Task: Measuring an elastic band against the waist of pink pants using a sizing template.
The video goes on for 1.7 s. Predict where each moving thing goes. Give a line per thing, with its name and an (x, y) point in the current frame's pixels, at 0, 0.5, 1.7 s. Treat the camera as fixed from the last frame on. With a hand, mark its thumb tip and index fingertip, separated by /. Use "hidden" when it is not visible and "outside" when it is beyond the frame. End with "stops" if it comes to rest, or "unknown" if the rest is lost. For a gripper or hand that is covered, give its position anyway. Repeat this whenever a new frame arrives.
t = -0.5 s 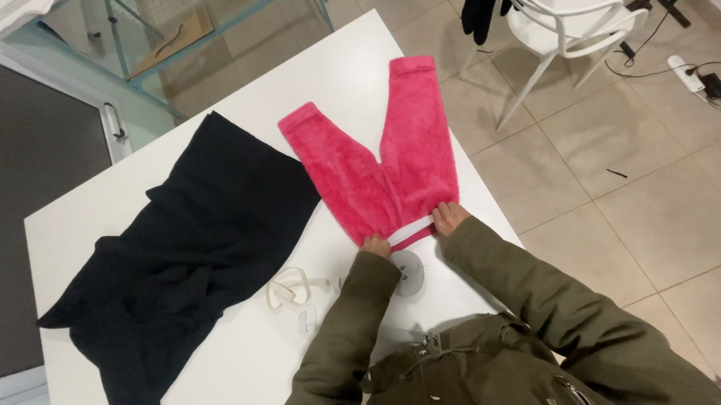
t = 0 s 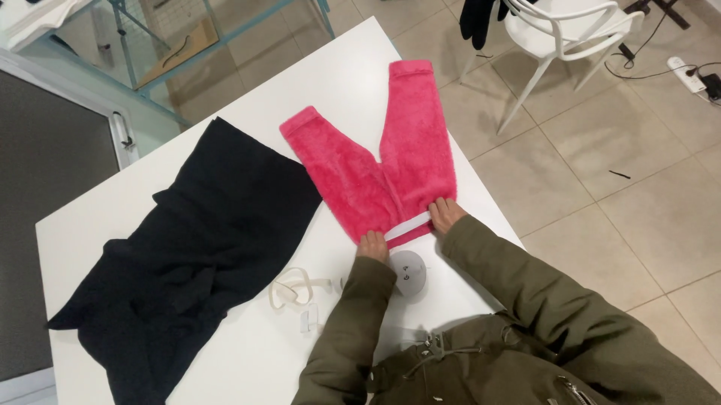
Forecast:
left hand: (380, 256)/(377, 245) (378, 246)/(376, 238) (346, 243)/(344, 242)
right hand: (443, 223)/(445, 215) (448, 217)/(450, 205) (470, 202)/(476, 186)

